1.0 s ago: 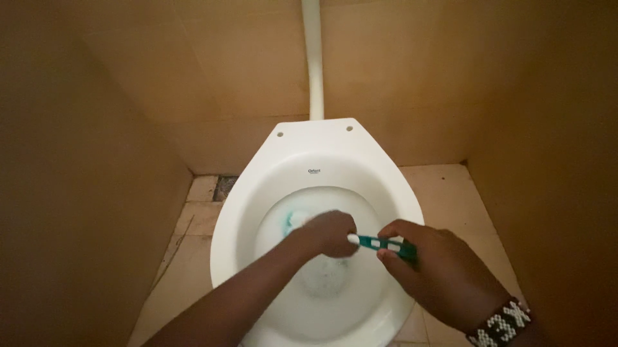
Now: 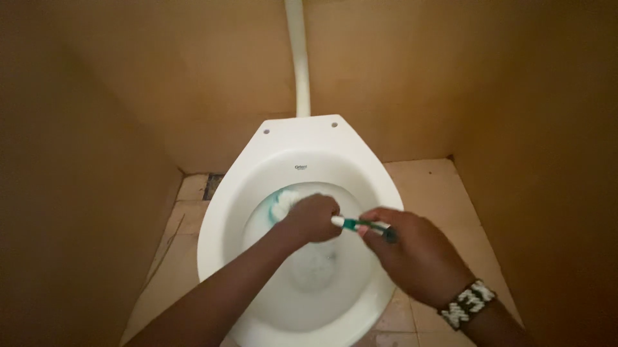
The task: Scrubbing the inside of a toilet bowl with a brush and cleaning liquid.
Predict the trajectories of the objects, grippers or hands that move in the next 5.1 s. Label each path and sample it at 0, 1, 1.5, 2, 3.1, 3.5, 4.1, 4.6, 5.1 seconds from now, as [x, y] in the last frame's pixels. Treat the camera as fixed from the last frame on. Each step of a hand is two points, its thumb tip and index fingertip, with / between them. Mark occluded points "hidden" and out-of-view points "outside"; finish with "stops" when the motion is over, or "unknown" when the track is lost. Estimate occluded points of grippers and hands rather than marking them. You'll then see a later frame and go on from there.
green and white toilet brush: [333, 220] [334, 218] [337, 229] [337, 224] [335, 220] [336, 218] [343, 230] [347, 216] [342, 219]
left hand: [336, 232]/[328, 232] [337, 222]/[330, 223] [340, 234]/[333, 233] [341, 230]/[333, 224] [339, 230]/[332, 229] [341, 227]/[334, 226] [346, 235]/[337, 231] [345, 221]/[337, 219] [344, 229]/[336, 224]
right hand: [356, 232]/[359, 230] [362, 231]/[361, 229] [362, 235]/[363, 234] [363, 232]/[366, 233] [358, 227]/[362, 229] [362, 229]/[364, 229] [368, 233]/[371, 234] [374, 223]/[378, 228] [376, 227]/[378, 231]

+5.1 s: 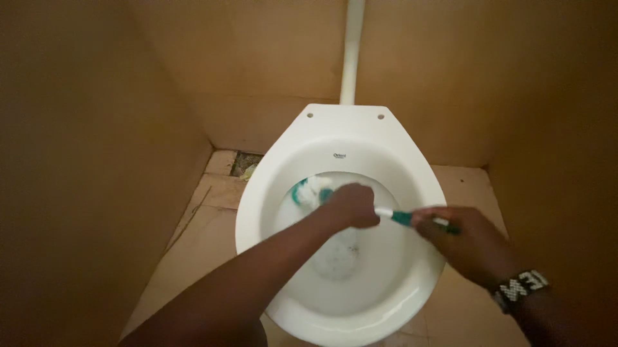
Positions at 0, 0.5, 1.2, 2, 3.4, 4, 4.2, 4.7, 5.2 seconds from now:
green and white toilet brush: [376, 211] [376, 220] [373, 206] [374, 201] [384, 218] [399, 213] [403, 211] [393, 228] [402, 210]
left hand: [374, 222]/[365, 216] [377, 220]/[366, 216] [372, 222]/[363, 220] [381, 220]/[369, 214] [398, 223]/[392, 213] [434, 224]/[419, 225] [434, 215]/[430, 224] [428, 234]/[420, 238] [429, 218]/[422, 224]
right hand: [415, 224]/[415, 228] [409, 226]/[410, 230] [408, 220]/[411, 223] [402, 221]/[404, 221] [408, 242]/[411, 241] [435, 226]/[431, 227] [425, 225]/[426, 224] [427, 237]/[426, 241] [423, 223]/[422, 226]

